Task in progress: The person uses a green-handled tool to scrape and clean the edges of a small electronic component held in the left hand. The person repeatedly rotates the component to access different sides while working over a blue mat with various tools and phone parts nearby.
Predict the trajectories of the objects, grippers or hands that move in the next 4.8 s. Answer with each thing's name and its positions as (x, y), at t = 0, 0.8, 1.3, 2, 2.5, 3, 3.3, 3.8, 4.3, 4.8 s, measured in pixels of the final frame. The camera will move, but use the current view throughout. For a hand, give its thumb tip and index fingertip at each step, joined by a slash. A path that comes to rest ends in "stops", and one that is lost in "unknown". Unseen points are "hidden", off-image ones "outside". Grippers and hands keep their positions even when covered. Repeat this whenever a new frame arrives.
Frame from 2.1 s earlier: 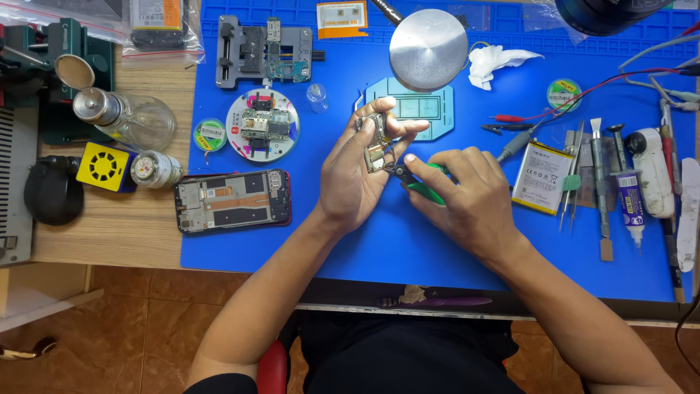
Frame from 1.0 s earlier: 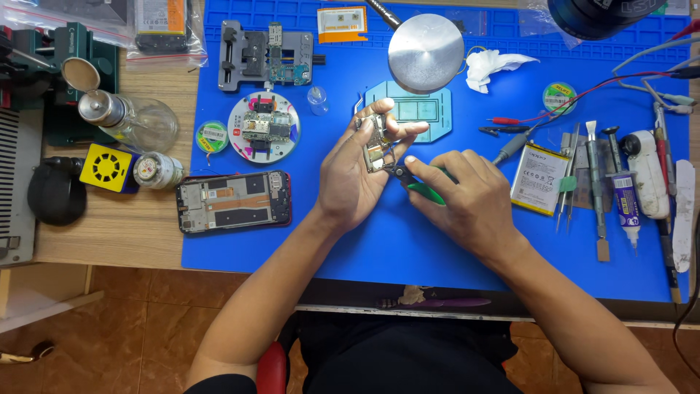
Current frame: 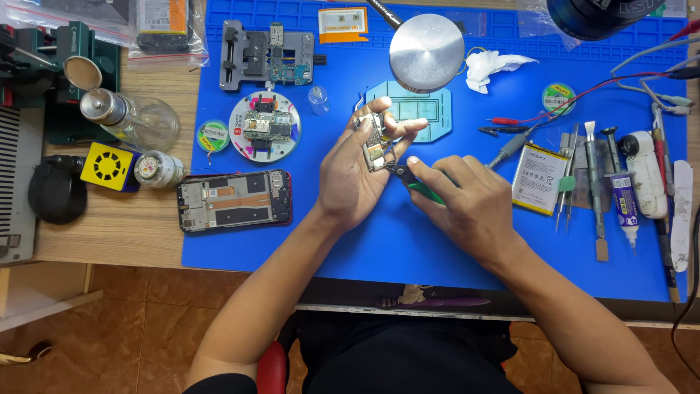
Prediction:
small phone circuit board: (373, 142) (391, 128) (397, 133) (396, 137) (396, 140) stops
green-handled cutting pliers: (420, 182) (459, 158) (456, 158) (452, 164) (448, 165) (446, 166) stops
left hand: (371, 125)/(388, 103) (401, 137)/(391, 112) (403, 137)/(403, 116) (401, 136)/(406, 122) (401, 138)/(407, 124) (399, 138)/(405, 125) (399, 139)/(404, 125) (399, 143)/(406, 130) (396, 138)/(401, 124) (398, 140)/(402, 124)
right hand: (411, 183)/(412, 167) (437, 160)/(450, 130) (442, 161)/(448, 134) (445, 167)/(432, 141) (447, 163)/(430, 145) (441, 170)/(428, 148) (444, 166)/(425, 147) (439, 170)/(425, 152) stops

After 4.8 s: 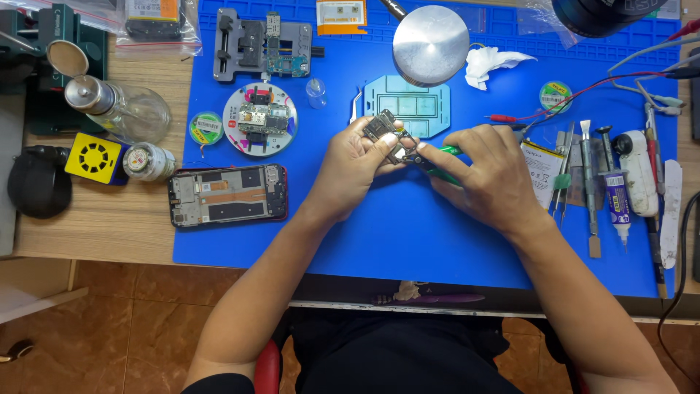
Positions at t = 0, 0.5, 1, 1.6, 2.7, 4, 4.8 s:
left hand: (396, 135)/(400, 119) (395, 134)/(399, 120) (397, 138)/(404, 123) (398, 138)/(404, 126) (395, 132)/(400, 117) (391, 126)/(393, 111) (389, 124)/(390, 108)

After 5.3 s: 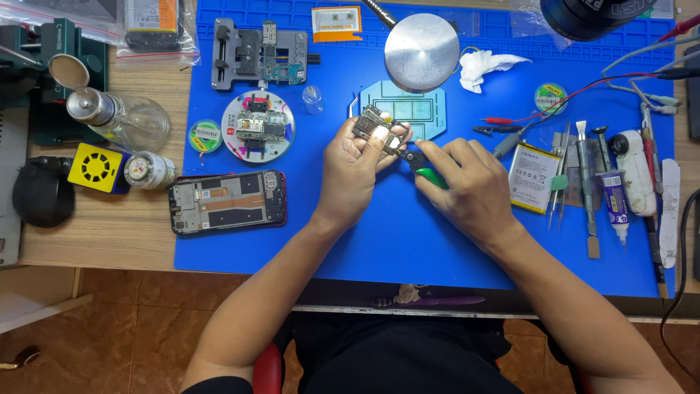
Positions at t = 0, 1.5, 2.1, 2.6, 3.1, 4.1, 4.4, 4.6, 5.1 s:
small phone circuit board: (380, 130) (381, 141) (381, 140) (379, 140) (375, 134) (388, 130) (398, 132) (394, 143) (391, 138)
green-handled cutting pliers: (430, 166) (440, 162) (437, 162) (434, 163) (442, 158) (456, 138) (453, 139) (457, 138) (462, 138)
left hand: (385, 128)/(387, 114) (393, 136)/(386, 126) (394, 134)/(399, 118) (389, 134)/(396, 119) (383, 128)/(389, 114) (392, 140)/(385, 130) (397, 140)/(389, 131) (391, 136)/(393, 119) (399, 137)/(408, 118)
right hand: (414, 167)/(423, 146) (421, 163)/(431, 136) (423, 165)/(423, 137) (423, 163)/(419, 138) (422, 161)/(432, 131) (435, 144)/(442, 105) (432, 147)/(441, 107) (436, 142)/(447, 107) (440, 143)/(445, 109)

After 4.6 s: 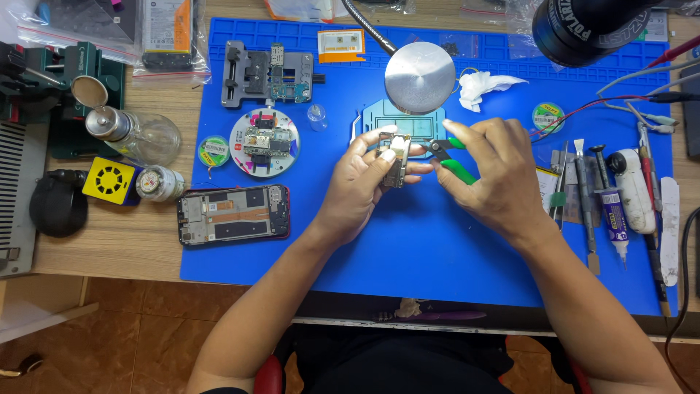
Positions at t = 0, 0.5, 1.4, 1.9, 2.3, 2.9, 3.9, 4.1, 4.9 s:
small phone circuit board: (395, 160) (392, 156) (381, 160) (381, 157) (379, 164) (389, 172) (381, 172) stops
green-handled cutting pliers: (456, 155) (461, 156) (447, 164) (478, 164) (474, 176) (435, 189) (419, 187) stops
left hand: (392, 154)/(394, 137) (400, 155)/(409, 136) (386, 151)/(392, 132) (382, 145)/(394, 135) (379, 147)/(394, 146) (392, 171)/(402, 151) (388, 168)/(390, 137) stops
right hand: (436, 159)/(447, 126) (440, 160)/(445, 128) (426, 169)/(438, 139) (469, 161)/(438, 138) (466, 185)/(446, 148) (421, 203)/(427, 157) (406, 202)/(415, 155) (405, 201)/(415, 153) (402, 196)/(411, 147)

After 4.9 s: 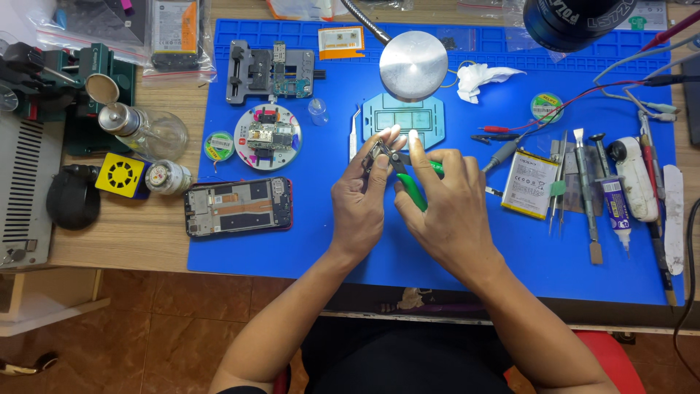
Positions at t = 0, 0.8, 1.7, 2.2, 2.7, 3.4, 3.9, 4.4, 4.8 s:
small phone circuit board: (377, 163) (378, 164) (369, 186) (365, 188) (363, 186) (356, 185) stops
green-handled cutting pliers: (416, 174) (417, 176) (411, 204) (407, 206) (403, 206) (394, 204) stops
left hand: (385, 157)/(388, 128) (384, 161)/(392, 135) (369, 186)/(381, 156) (364, 189)/(374, 157) (366, 186)/(372, 154) (367, 182)/(371, 158) stops
right hand: (402, 186)/(410, 138) (407, 189)/(415, 135) (402, 221)/(403, 177) (393, 219)/(399, 176) (389, 218)/(390, 177) (384, 214)/(376, 172) (391, 209)/(375, 172) stops

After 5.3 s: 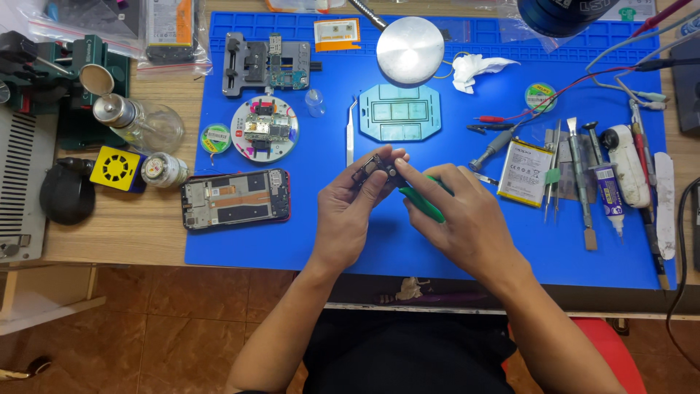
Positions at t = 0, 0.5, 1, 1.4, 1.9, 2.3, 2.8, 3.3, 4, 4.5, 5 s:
green-handled cutting pliers: (416, 190) (415, 189) (410, 189) (404, 190) (405, 188) (405, 188) (423, 189) (431, 188) (418, 186) (432, 184) (417, 194)
right hand: (411, 199)/(399, 162) (403, 198)/(405, 155) (399, 199)/(399, 153) (397, 198)/(389, 154) (401, 196)/(391, 153) (411, 190)/(392, 156) (419, 199)/(402, 166) (416, 196)/(415, 154) (408, 198)/(409, 161) (418, 204)/(417, 156) (407, 207)/(410, 158)

